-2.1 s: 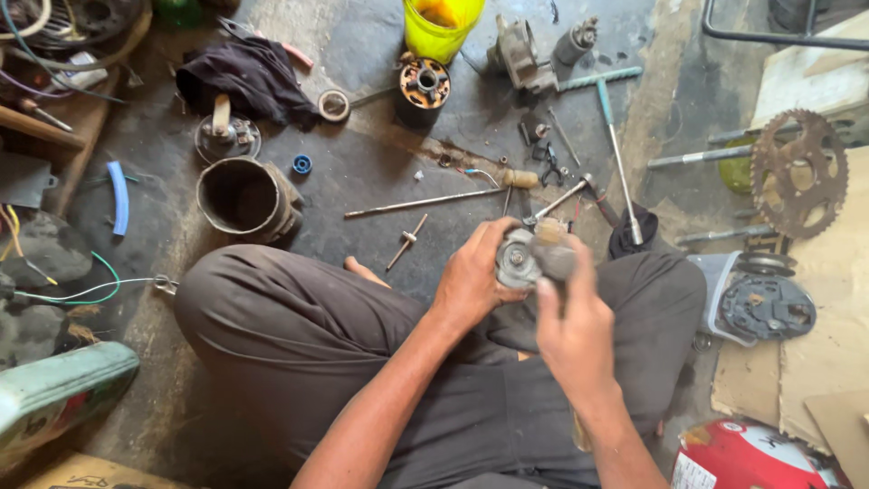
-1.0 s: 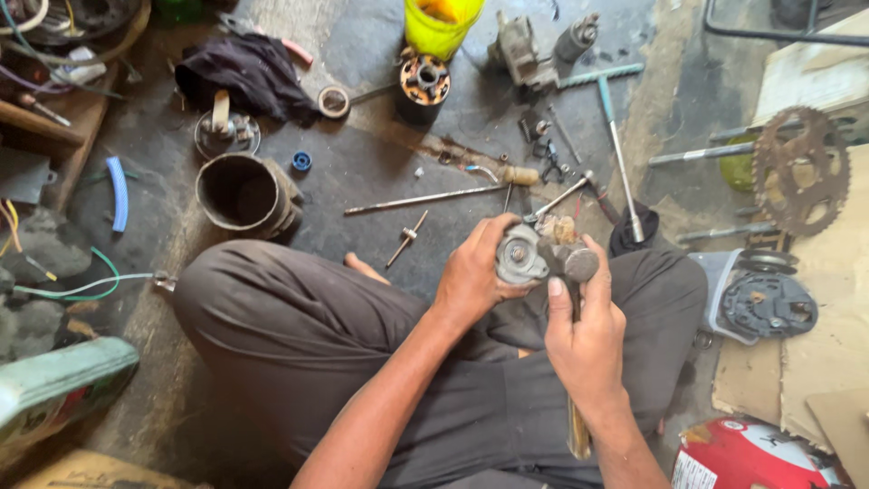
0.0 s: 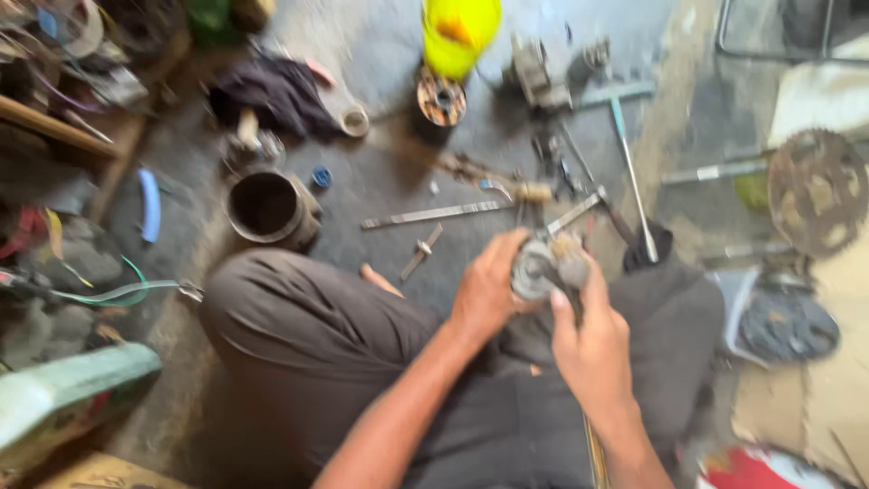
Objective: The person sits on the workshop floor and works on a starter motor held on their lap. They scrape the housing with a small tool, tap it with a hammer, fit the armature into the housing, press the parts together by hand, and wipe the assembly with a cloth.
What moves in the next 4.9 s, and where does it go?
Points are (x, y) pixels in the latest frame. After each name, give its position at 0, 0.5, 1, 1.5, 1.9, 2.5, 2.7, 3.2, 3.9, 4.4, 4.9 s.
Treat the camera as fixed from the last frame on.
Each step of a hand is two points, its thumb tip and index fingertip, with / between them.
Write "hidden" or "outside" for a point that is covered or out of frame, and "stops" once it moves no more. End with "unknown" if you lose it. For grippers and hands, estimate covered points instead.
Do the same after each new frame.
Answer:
starter motor armature with metal end cap: (534, 270) (529, 268) (537, 276) (529, 273) (528, 272) (520, 262) (518, 278) (516, 269) stops
hammer with wooden handle: (572, 281) (566, 280) (574, 282) (571, 276) (574, 271) (580, 288) (566, 283) (584, 280) (541, 278) (552, 279) (548, 278)
left hand: (543, 296)/(527, 230) (545, 293)/(526, 230) (547, 304)/(536, 240) (545, 304)/(526, 238) (541, 301)/(521, 236) (531, 295)/(503, 221) (530, 307)/(514, 239) (528, 300)/(511, 224) stops
right hand: (559, 293)/(586, 244) (556, 292)/(585, 243) (564, 289)/(592, 246) (561, 285)/(588, 245) (556, 282)/(581, 239) (571, 298)/(577, 269) (552, 296)/(558, 267) (566, 290)/(591, 251) (534, 292)/(559, 245) stops

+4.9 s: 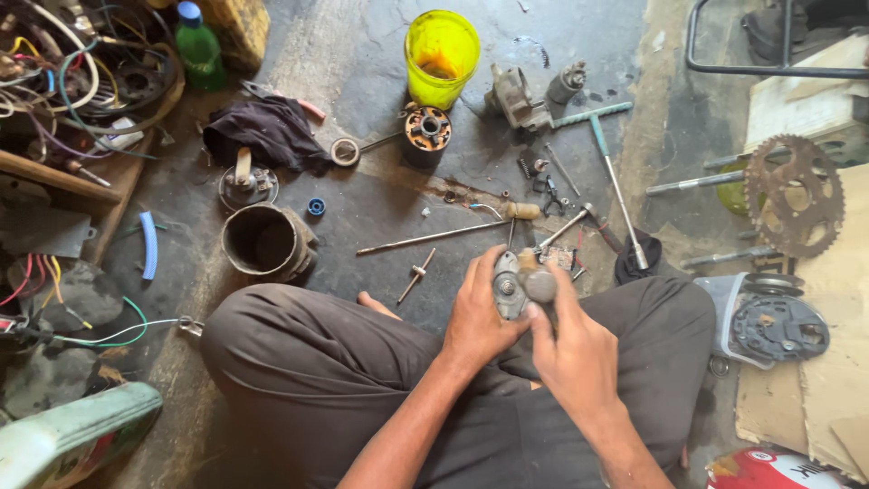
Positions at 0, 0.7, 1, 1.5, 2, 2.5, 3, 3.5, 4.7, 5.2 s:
starter motor armature with metal end cap: (508, 287) (505, 286) (507, 287) (506, 286) (510, 282) (500, 287) (521, 294) (521, 339) (516, 324) (511, 333)
hammer with wooden handle: (540, 293) (539, 292) (542, 292) (535, 293) (582, 273) (593, 267) stops
left hand: (531, 311)/(500, 244) (531, 310)/(497, 242) (530, 312)/(499, 245) (529, 305)/(501, 243) (524, 308)/(504, 241) (517, 317)/(486, 240) (516, 309)/(525, 272) (520, 354)/(526, 320) (508, 342)/(518, 310) (503, 352)/(514, 320)
right hand: (531, 308)/(551, 262) (531, 306)/(553, 261) (531, 306)/(552, 260) (530, 306)/(549, 261) (566, 284)/(587, 242) (558, 273)/(545, 231) (542, 326)/(520, 256) (544, 373)/(552, 304) (540, 353)/(550, 316) (538, 359)/(544, 334)

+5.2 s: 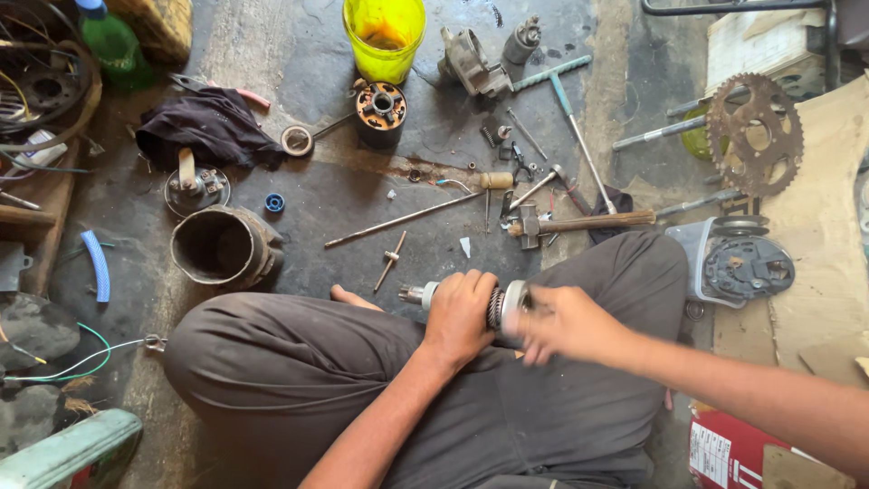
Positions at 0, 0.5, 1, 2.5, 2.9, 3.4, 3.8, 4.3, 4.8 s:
starter motor armature with metal end cap: (490, 306) (497, 305) (494, 302) (540, 295) (538, 294) (496, 317) (437, 252) (452, 261) (439, 257)
left hand: (485, 324)/(492, 292) (491, 319)/(499, 287) (488, 321)/(494, 286) (565, 305)/(578, 283) (572, 257)/(533, 209) (498, 259)/(477, 240) (427, 208)/(428, 215) (445, 225)/(439, 227) (428, 219)/(425, 222)
right hand: (518, 328)/(522, 302) (545, 331)/(522, 278) (519, 325)/(514, 317) (587, 368)/(581, 272) (532, 380)/(593, 291) (561, 344)/(487, 372) (474, 333)/(529, 246) (491, 308)/(508, 264) (478, 327)/(522, 238)

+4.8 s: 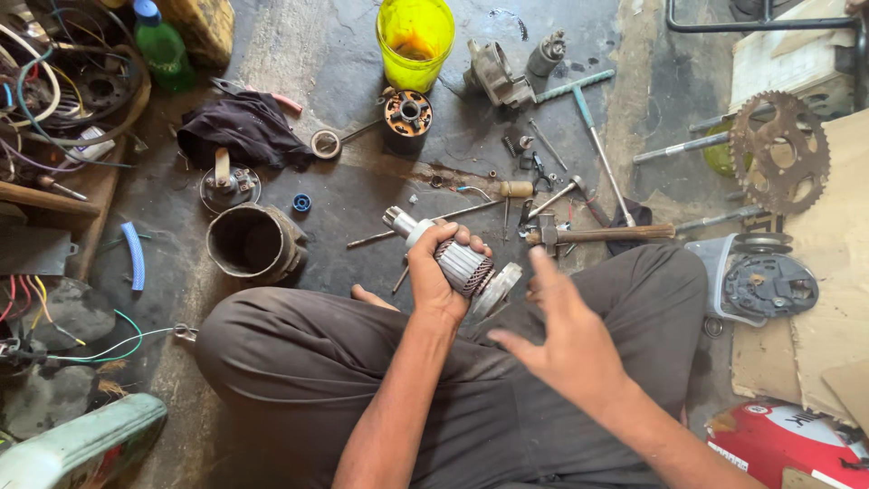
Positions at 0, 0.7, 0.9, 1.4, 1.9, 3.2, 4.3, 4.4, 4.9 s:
starter motor armature with metal end cap: (459, 264) (455, 261) (458, 261) (465, 270) (493, 283) (494, 285) (493, 282) (491, 281) (477, 271)
left hand: (449, 226)/(446, 229) (444, 226)/(442, 230) (446, 227)/(445, 231) (455, 237)/(454, 239) (479, 252)/(486, 256) (488, 260)/(478, 260) (486, 256)/(478, 257) (483, 256)/(476, 256) (467, 244)/(470, 246)
right hand: (495, 335)/(542, 249) (502, 303)/(506, 306) (488, 333)/(520, 256) (519, 265)/(493, 303) (515, 337)/(535, 266) (518, 339)/(539, 270) (516, 339)/(539, 271) (517, 333)/(529, 288) (518, 322)/(542, 254)

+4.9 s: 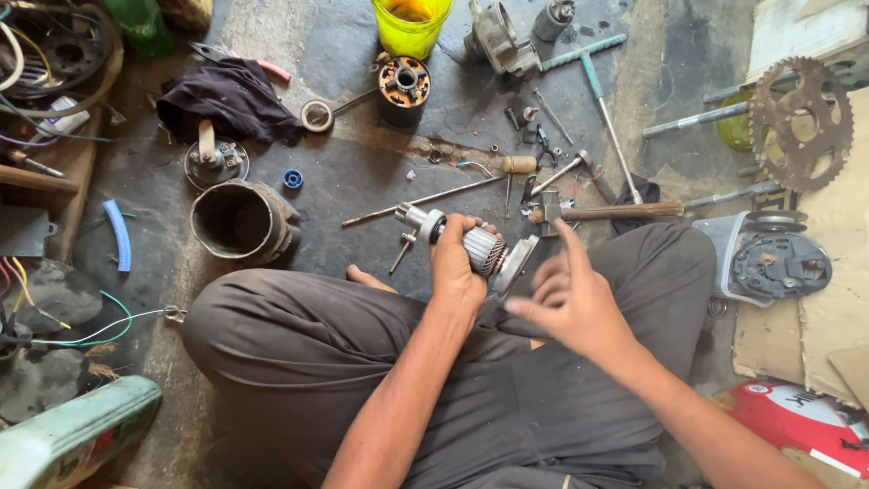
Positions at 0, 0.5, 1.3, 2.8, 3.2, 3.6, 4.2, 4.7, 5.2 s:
left hand: (468, 219)/(471, 221) (478, 229)/(471, 229) (476, 229)/(476, 230) (478, 225)/(472, 223) (468, 203)/(466, 212) (477, 217)/(470, 227) (464, 201)/(461, 209) (473, 213)/(466, 217) (478, 216)/(473, 221)
right hand: (519, 299)/(546, 230) (517, 312)/(534, 247) (519, 308)/(532, 245) (520, 288)/(512, 274) (524, 288)/(526, 257) (504, 317)/(535, 239) (512, 303)/(525, 240) (538, 255)/(513, 276) (509, 315)/(534, 250)

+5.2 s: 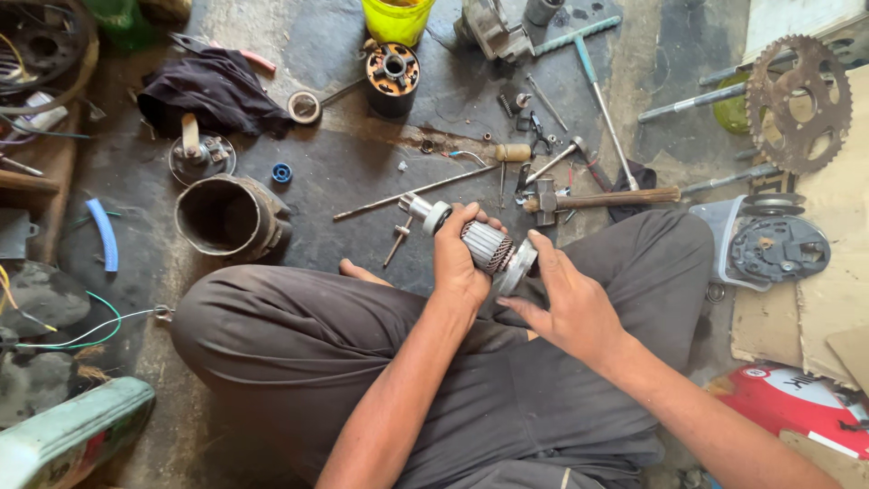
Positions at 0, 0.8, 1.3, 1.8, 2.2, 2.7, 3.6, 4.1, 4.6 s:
starter motor armature with metal end cap: (482, 243) (479, 244) (472, 241) (478, 244) (477, 244) (476, 245) (525, 277) (510, 257) (494, 249)
left hand: (472, 206)/(467, 211) (469, 207)/(464, 214) (454, 213)/(471, 216) (461, 216)/(470, 218) (459, 216)/(471, 219) (462, 214)/(474, 218) (503, 240)/(528, 247) (476, 241)/(510, 259) (490, 264)/(480, 218)
right hand: (505, 304)/(530, 239) (505, 295)/(527, 241) (497, 271)/(517, 222) (503, 275)/(527, 213) (503, 283)/(526, 213) (538, 278)/(541, 239) (534, 318)/(536, 240) (504, 288)/(521, 219) (483, 278)/(500, 214)

